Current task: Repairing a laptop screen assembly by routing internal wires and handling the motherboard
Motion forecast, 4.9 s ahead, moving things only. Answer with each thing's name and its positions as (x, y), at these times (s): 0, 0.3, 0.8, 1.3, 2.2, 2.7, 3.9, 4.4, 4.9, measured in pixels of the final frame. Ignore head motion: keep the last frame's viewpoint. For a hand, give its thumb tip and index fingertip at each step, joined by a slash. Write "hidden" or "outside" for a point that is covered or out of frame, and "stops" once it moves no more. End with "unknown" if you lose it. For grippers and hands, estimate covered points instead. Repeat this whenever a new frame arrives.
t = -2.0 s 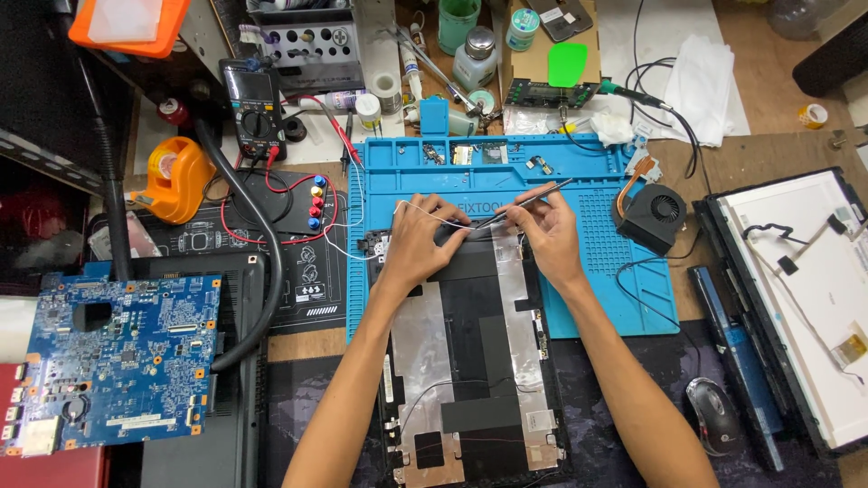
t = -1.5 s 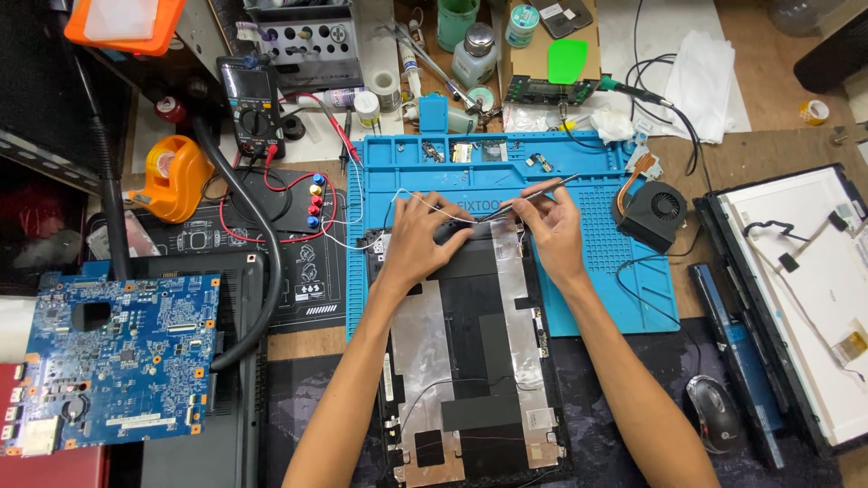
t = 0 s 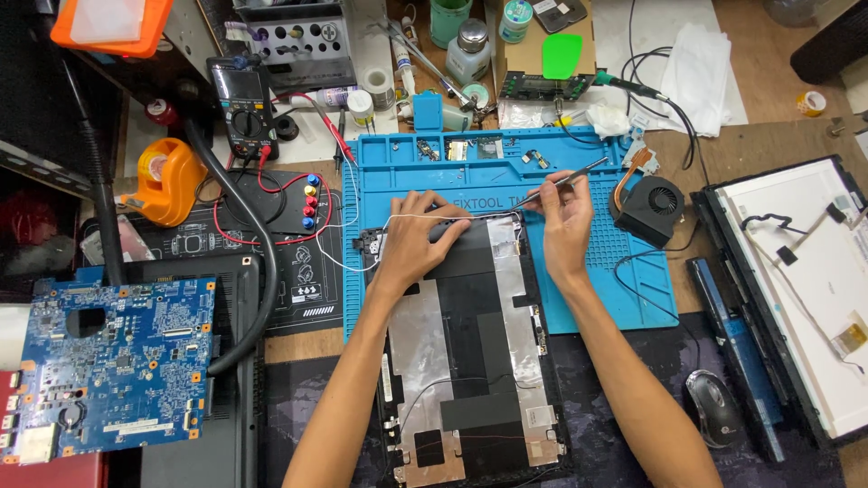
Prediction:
thin white antenna wire: (400, 217) (400, 222) (400, 211) (414, 243) (425, 118) (421, 102) (389, 201) (444, 292) (443, 291)
metal tweezers: (559, 183) (548, 183) (553, 182) (541, 188) (571, 181) (566, 184) (569, 184) (571, 183) (524, 235)
left hand: (469, 221)/(467, 220) (468, 220)/(470, 220) (475, 229)/(469, 218) (474, 231)/(471, 221) (464, 216)/(462, 219) (440, 212)/(442, 216) (409, 258)/(428, 263) (427, 287)/(452, 282) (414, 281)/(454, 277)
right hand: (547, 181)/(549, 178) (531, 187)/(533, 182) (539, 183)/(540, 181) (526, 188)/(531, 183) (562, 177)/(563, 176) (563, 178)/(567, 176) (563, 177)/(566, 177) (556, 178)/(556, 175) (495, 240)/(484, 243)

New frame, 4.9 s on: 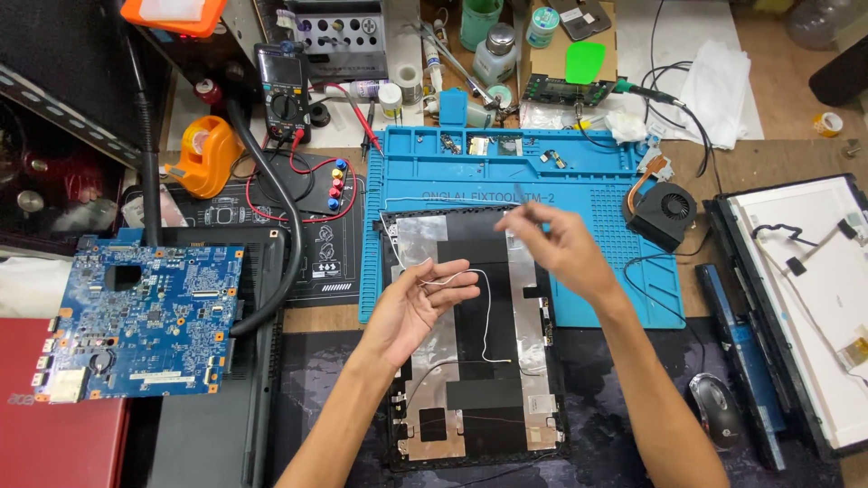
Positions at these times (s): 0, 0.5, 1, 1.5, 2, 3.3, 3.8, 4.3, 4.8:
black laptop lid with foil lining: (473, 333) (473, 333) (473, 333) (474, 333) (468, 334) (610, 320) (756, 329) (822, 322) (810, 314)
thin white antenna wire: (454, 275) (441, 321) (477, 308) (832, 269) stops
metal tweezers: (536, 221) (523, 344) (512, 270) (548, 266) (569, 298) (761, 281) outside outside outside
left hand: (428, 261)/(466, 261) (403, 265)/(425, 273) (418, 326)/(392, 378) (395, 318)/(375, 318) (400, 323)/(387, 307) (533, 333)/(520, 295) (701, 353)/(680, 312) (803, 327)/(760, 295) (800, 321)/(752, 285)
right hand: (508, 224)/(497, 228) (496, 384)/(500, 382) (485, 286)/(501, 306) (527, 263)/(536, 285) (546, 299)/(555, 282) (728, 285)/(722, 265) outside/(864, 288) outside outside

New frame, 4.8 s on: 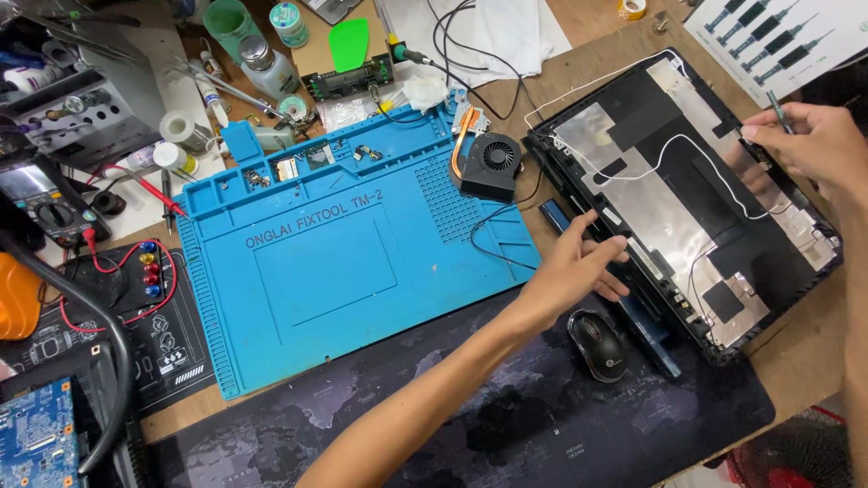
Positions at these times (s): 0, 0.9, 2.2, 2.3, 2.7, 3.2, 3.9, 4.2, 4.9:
metal tweezers: (784, 122) (550, 144) (309, 257) (312, 253) (324, 248) (325, 247) (318, 252) (323, 255) (323, 262)
left hand: (621, 238)/(591, 208) (478, 223)/(498, 208) (258, 271)/(264, 267) (262, 273)/(268, 269) (287, 281)/(291, 281) (283, 280)/(291, 282) (260, 279)/(283, 293) (263, 278)/(285, 297) (274, 278)/(286, 301)
right hand: (746, 131)/(746, 129) (548, 152)/(533, 138) (332, 261)/(326, 246) (334, 253)/(328, 238) (341, 236)/(337, 223) (350, 229)/(350, 225) (347, 230)/(349, 226) (355, 228)/(363, 236) (341, 230)/(370, 258)

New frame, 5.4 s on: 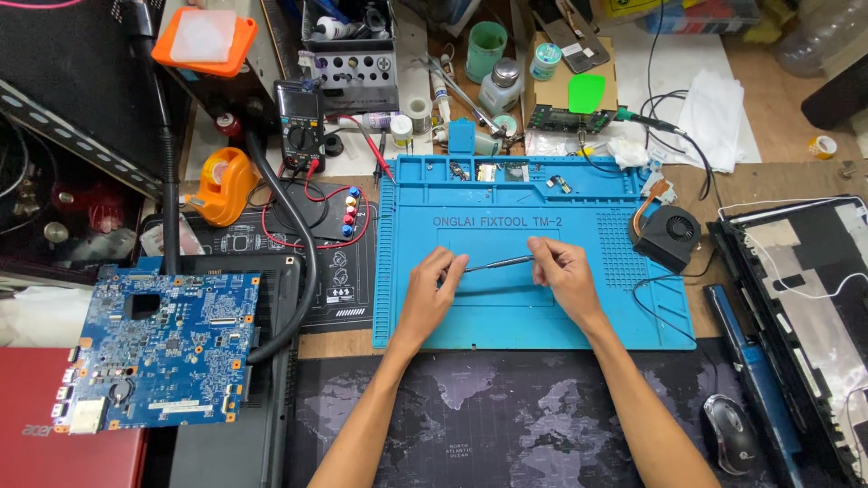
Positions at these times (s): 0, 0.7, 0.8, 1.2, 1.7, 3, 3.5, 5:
metal tweezers: (505, 263) (499, 243) (502, 230) (445, 161) (379, 105) hidden hidden hidden
left hand: (461, 255)/(455, 286) (446, 243)/(451, 269) (441, 236)/(445, 262) (376, 193)/(388, 215) (380, 191)/(392, 214) (379, 187)/(389, 211) (380, 188)/(395, 211) (416, 267)/(417, 252)
right hand: (531, 237)/(538, 278) (531, 239)/(530, 233) (530, 227)/(529, 221) (464, 154)/(463, 147) (385, 97)/(389, 98) (364, 70)/(365, 67) (392, 164)/(390, 151) (401, 235)/(403, 231)

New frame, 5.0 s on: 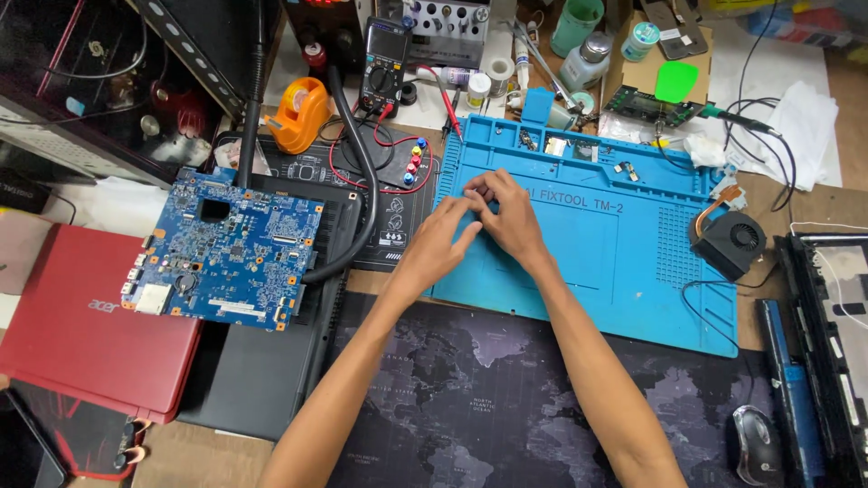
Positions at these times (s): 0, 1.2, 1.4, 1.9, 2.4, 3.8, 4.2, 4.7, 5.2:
blue laptop motherboard: (228, 252) (229, 252) (228, 251) (260, 224) (410, 223) outside outside outside outside
left hand: (479, 225)/(482, 211) (166, 230)/(166, 221) (161, 227)/(158, 213) (178, 206)/(166, 180) (342, 212)/(344, 189) outside/(838, 300) outside/(851, 307) (853, 330)/(850, 312) (659, 253)/(679, 240)
right hand: (467, 193)/(468, 190) (300, 274)/(300, 255) (301, 270)/(303, 246) (345, 228)/(352, 210) (484, 219)/(489, 195) outside outside outside (775, 235)/(777, 219)

